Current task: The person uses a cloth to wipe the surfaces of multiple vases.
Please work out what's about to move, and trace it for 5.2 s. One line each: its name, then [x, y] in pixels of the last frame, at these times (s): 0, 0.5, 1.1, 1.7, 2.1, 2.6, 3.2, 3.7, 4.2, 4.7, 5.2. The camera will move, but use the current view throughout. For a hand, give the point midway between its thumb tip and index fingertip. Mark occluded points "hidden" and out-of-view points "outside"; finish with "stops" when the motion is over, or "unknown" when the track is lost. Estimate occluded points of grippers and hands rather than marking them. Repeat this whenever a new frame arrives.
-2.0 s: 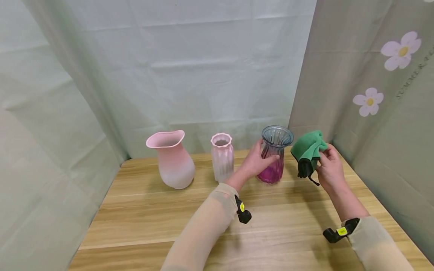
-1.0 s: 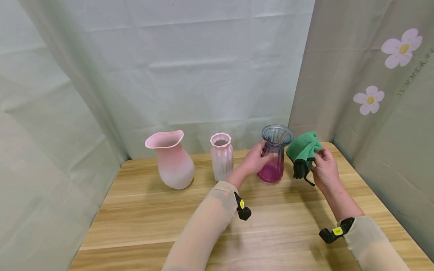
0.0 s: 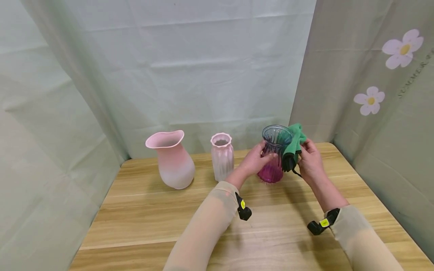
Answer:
green cloth with black trim: [294, 145] [287, 165] [286, 168] [288, 153] [296, 144] [293, 145] [286, 166] [286, 168] [286, 157] [294, 144] [301, 146]
right hand: [289, 140] [283, 163] [283, 167] [286, 149] [295, 139] [289, 140] [282, 162] [282, 166] [285, 150] [293, 140] [302, 144]

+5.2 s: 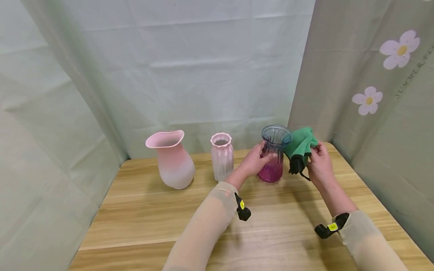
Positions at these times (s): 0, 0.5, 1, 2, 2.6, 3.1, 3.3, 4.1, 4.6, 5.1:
green cloth with black trim: [300, 146] [306, 149] [305, 150] [295, 143] [289, 152] [288, 166] [288, 166] [294, 147] [295, 144] [288, 153]
right hand: [301, 143] [309, 148] [307, 148] [293, 137] [283, 145] [283, 161] [283, 163] [289, 141] [292, 139] [285, 148]

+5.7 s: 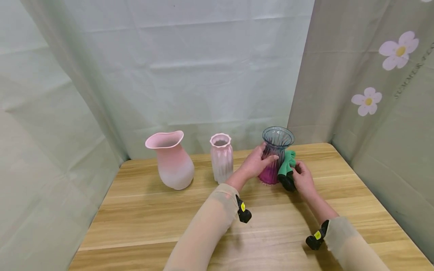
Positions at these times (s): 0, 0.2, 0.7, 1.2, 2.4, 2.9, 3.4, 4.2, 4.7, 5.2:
green cloth with black trim: [287, 168] [286, 168] [286, 161] [296, 144] [304, 150] [303, 150] [295, 144] [288, 155] [287, 166] [286, 163]
right hand: [283, 165] [283, 165] [285, 155] [294, 140] [306, 148] [304, 146] [291, 138] [282, 143] [282, 162] [284, 156]

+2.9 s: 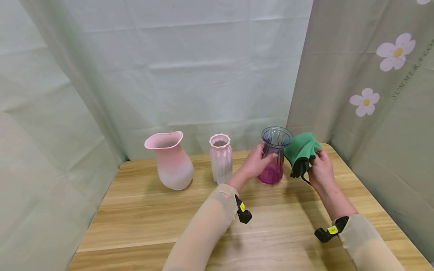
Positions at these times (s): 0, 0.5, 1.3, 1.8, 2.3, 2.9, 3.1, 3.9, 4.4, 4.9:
green cloth with black trim: [302, 150] [294, 144] [287, 155] [286, 166] [285, 163] [293, 145] [293, 145] [286, 156] [286, 166] [285, 166]
right hand: [303, 147] [290, 138] [281, 144] [281, 162] [283, 156] [288, 138] [288, 138] [282, 151] [282, 164] [282, 161]

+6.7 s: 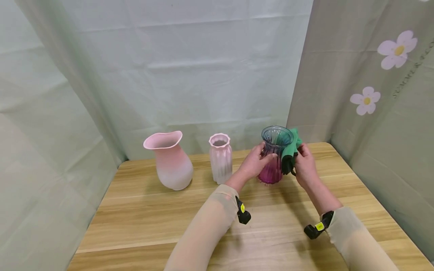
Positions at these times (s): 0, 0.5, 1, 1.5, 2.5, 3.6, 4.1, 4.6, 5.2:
green cloth with black trim: [290, 149] [285, 162] [286, 167] [286, 158] [297, 140] [316, 141] [320, 156] [324, 172] [292, 208]
right hand: [284, 144] [282, 159] [282, 163] [284, 151] [295, 133] [321, 136] unknown

